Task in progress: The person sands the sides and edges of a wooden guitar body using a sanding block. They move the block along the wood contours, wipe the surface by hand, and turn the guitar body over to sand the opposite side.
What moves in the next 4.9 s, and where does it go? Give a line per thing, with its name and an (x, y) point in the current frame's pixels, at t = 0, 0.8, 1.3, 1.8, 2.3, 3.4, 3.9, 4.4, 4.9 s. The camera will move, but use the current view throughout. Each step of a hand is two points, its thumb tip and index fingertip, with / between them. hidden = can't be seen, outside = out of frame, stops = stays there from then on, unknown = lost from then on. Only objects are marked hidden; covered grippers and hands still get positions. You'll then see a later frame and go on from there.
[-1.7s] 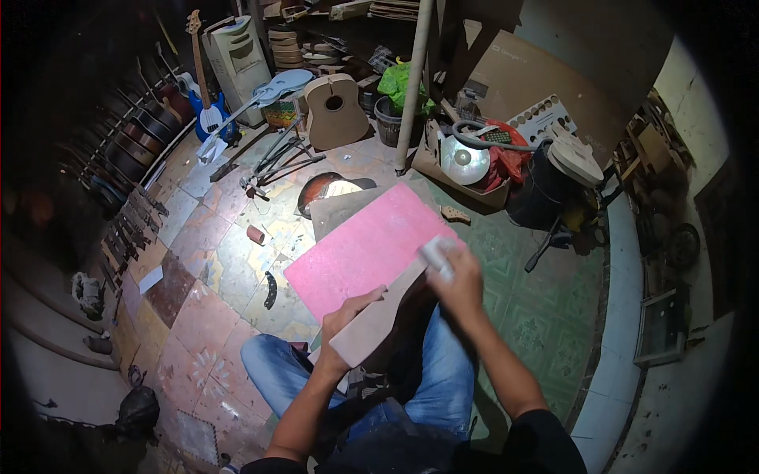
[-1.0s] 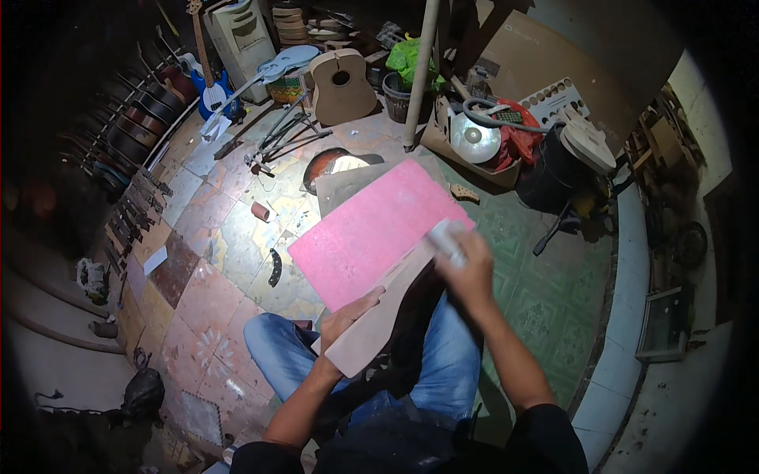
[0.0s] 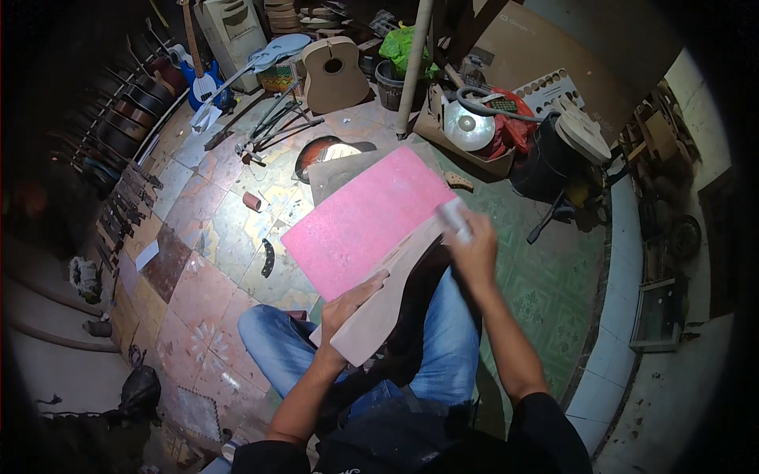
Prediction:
unfinished solid wooden guitar body: (397, 290) (385, 267) (381, 268) stops
sanding block: (455, 220) (455, 203) (431, 213) (407, 235) (419, 223) (445, 208) (446, 206) (411, 230) (442, 204)
left hand: (381, 307)/(373, 285) (376, 290)/(355, 258) (367, 284)/(348, 248) (374, 279)/(361, 249) (378, 283)/(364, 258) (374, 282)/(361, 255) (369, 286)/(352, 256) (375, 285)/(357, 255) (378, 285)/(364, 259)
right hand: (445, 240)/(454, 218) (432, 217)/(449, 208) (418, 223)/(438, 212) (408, 237)/(427, 223) (412, 240)/(428, 226) (425, 219)/(443, 208) (433, 211)/(449, 202) (417, 232)/(431, 215) (423, 226)/(435, 204)

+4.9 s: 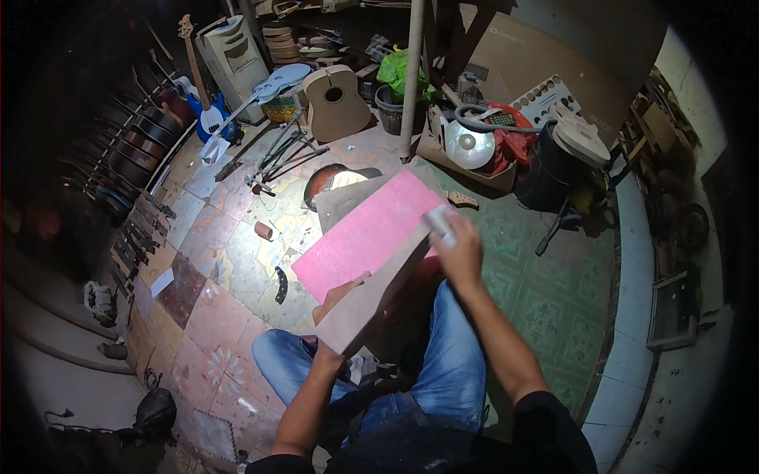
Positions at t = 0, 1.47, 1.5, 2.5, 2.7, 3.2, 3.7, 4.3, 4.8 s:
sanding block: (440, 225) (415, 274) (415, 275) (404, 272) (396, 287) (395, 280) (406, 265) (393, 276) (411, 237)
left hand: (381, 306)/(365, 283) (398, 306)/(380, 272) (399, 306)/(379, 271) (399, 311)/(375, 265) (399, 306)/(375, 267) (394, 306)/(372, 262) (396, 307)/(375, 266) (390, 299)/(371, 263) (369, 293)/(357, 268)
right hand: (423, 248)/(433, 226) (408, 296)/(411, 271) (406, 296)/(411, 271) (398, 285)/(409, 262) (398, 301)/(410, 273) (394, 300)/(405, 270) (399, 286)/(402, 260) (392, 290)/(403, 266) (406, 245)/(424, 233)

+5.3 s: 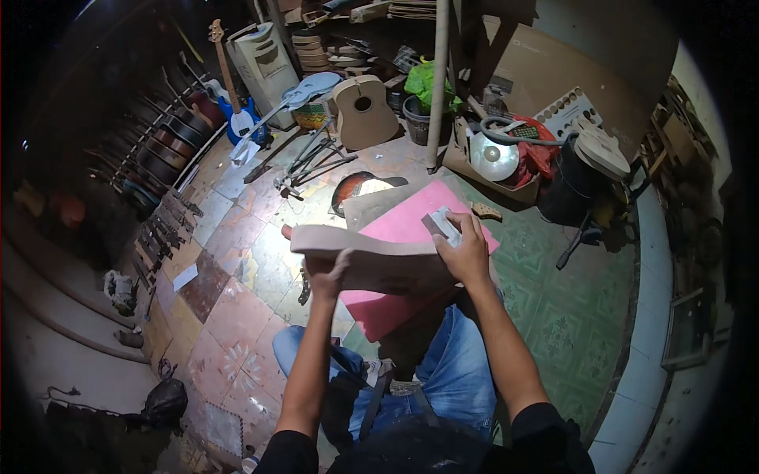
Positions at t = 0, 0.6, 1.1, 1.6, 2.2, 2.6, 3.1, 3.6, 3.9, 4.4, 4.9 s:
unfinished solid wooden guitar body: (385, 261) (366, 261) (356, 262) (357, 264) (356, 264) (359, 267) (386, 289) (421, 307) (420, 310) (416, 312) (410, 307)
sanding block: (441, 226) (428, 234) (416, 235) (409, 237) (401, 242) (405, 243) (442, 232) (437, 280) (438, 285) (414, 315) (424, 297)
left hand: (353, 253)/(333, 238) (295, 246)/(312, 250) (291, 239)/(293, 238) (311, 240)/(266, 249) (332, 246)/(266, 261) (279, 246)/(264, 236) (371, 303)/(355, 268) (415, 315)/(403, 291) (419, 310)/(406, 286) (414, 317)/(401, 290) (415, 316)/(399, 286)
right hand: (440, 237)/(451, 216) (423, 247)/(439, 225) (411, 249)/(426, 225) (403, 251)/(418, 228) (396, 257)/(411, 234) (402, 258)/(414, 235) (437, 248)/(449, 224) (426, 304)/(434, 275) (426, 304)/(434, 278) (415, 326)/(425, 293) (417, 323)/(427, 293)

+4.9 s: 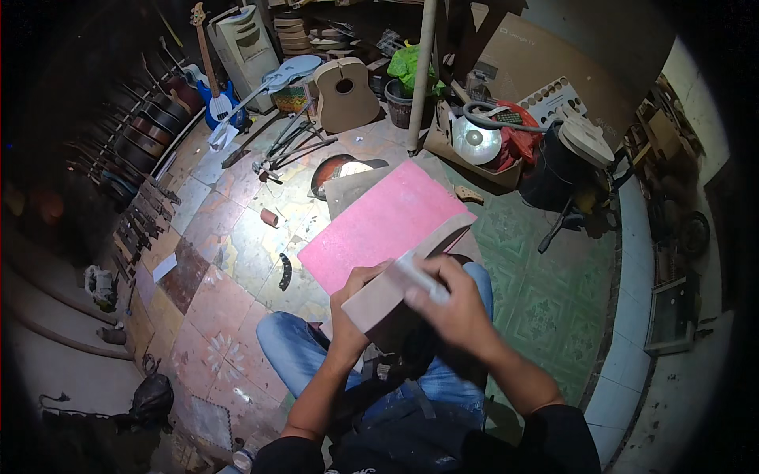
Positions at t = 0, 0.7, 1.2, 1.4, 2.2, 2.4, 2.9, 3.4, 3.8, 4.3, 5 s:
unfinished solid wooden guitar body: (400, 288) (402, 293) (409, 285) (404, 284) (414, 287) (410, 286) (402, 283) (411, 280) (398, 284) (399, 268) (385, 228)
sanding block: (416, 277) (409, 285) (457, 228) (435, 240) (467, 211) (467, 214) (437, 233) (462, 208) (428, 237) (481, 233) (495, 194)
left hand: (405, 297)/(389, 266) (404, 301)/(383, 271) (411, 301)/(388, 271) (408, 293)/(385, 266) (410, 305)/(386, 280) (409, 307)/(382, 281) (406, 300)/(380, 279) (410, 299)/(383, 276) (405, 299)/(384, 274) (384, 293)/(372, 270) (289, 246)/(295, 233)
right hand: (410, 305)/(418, 273) (405, 300)/(414, 270) (450, 240)/(460, 219) (432, 249)/(440, 225) (453, 230)/(460, 209) (454, 230)/(461, 208) (444, 234)/(449, 215) (451, 225)/(456, 206) (438, 239)/(445, 214) (472, 214)/(470, 216) (503, 192)/(490, 182)

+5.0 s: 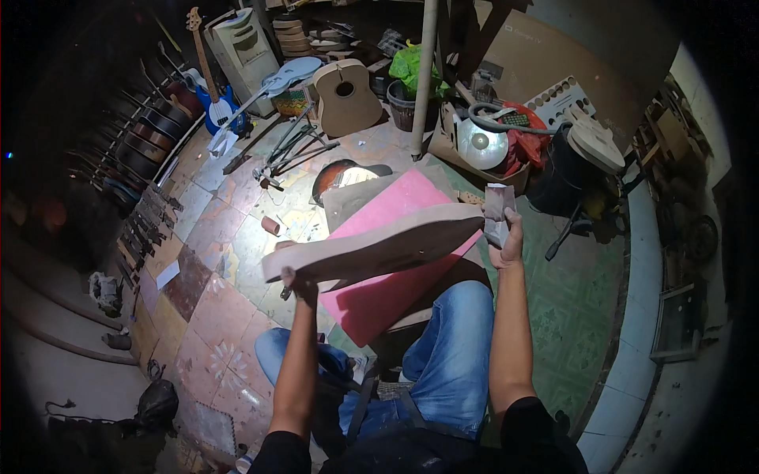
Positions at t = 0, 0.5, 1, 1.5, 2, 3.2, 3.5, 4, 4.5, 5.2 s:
unfinished solid wooden guitar body: (382, 249) (377, 247) (369, 253) (376, 248) (368, 251) (375, 248) (372, 253) (375, 248) (389, 250) (411, 229)
sanding block: (497, 211) (464, 204) (464, 208) (468, 207) (466, 209) (469, 206) (467, 210) (468, 209) (478, 217) (466, 190)
left hand: (286, 265)/(292, 251) (292, 263)/(297, 255) (428, 245)/(386, 217) (360, 266)/(325, 243) (423, 266)/(390, 234) (330, 258)/(301, 248) (432, 261)/(399, 229) (406, 265)/(373, 234) (411, 254)/(396, 225) (378, 247)/(365, 249)
right hand: (505, 210)/(492, 198) (459, 212)/(468, 192) (459, 215)/(474, 196) (461, 213)/(474, 196) (459, 215)/(471, 199) (462, 214)/(476, 197) (459, 218)/(476, 199) (459, 219)/(475, 201) (483, 221)/(484, 204) (462, 200)/(477, 169)

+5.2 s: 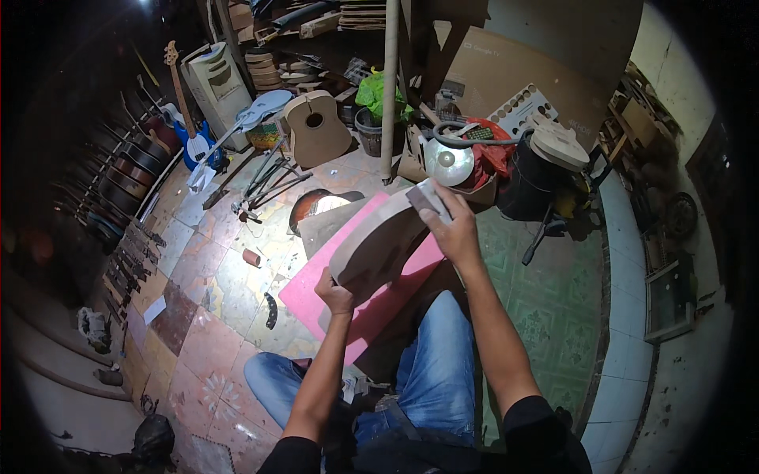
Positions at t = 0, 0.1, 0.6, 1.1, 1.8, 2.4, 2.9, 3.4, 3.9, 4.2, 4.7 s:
unfinished solid wooden guitar body: (379, 245) (377, 245) (370, 256) (371, 248) (386, 244) (380, 259) (382, 267) (398, 260) (389, 270) (383, 270) (380, 255)
sanding block: (427, 203) (425, 202) (398, 233) (381, 254) (434, 208) (406, 240) (389, 257) (440, 205) (413, 237) (407, 246) (420, 230)
left hand: (351, 265)/(339, 269) (353, 266)/(339, 268) (366, 284)/(344, 252) (358, 280)/(339, 248) (364, 280)/(346, 248) (371, 289)/(354, 258) (378, 293)/(359, 263) (384, 290)/(367, 262) (382, 295)/(366, 270) (379, 295)/(360, 268) (365, 288)/(347, 255)
right hand: (424, 212)/(436, 182) (422, 211)/(433, 180) (398, 249)/(405, 210) (372, 266)/(380, 237) (380, 276)/(383, 242) (406, 252)/(411, 218) (401, 259)/(404, 227) (426, 229)/(430, 200) (422, 242)/(425, 211) (413, 256)/(416, 224) (402, 251)/(415, 223)

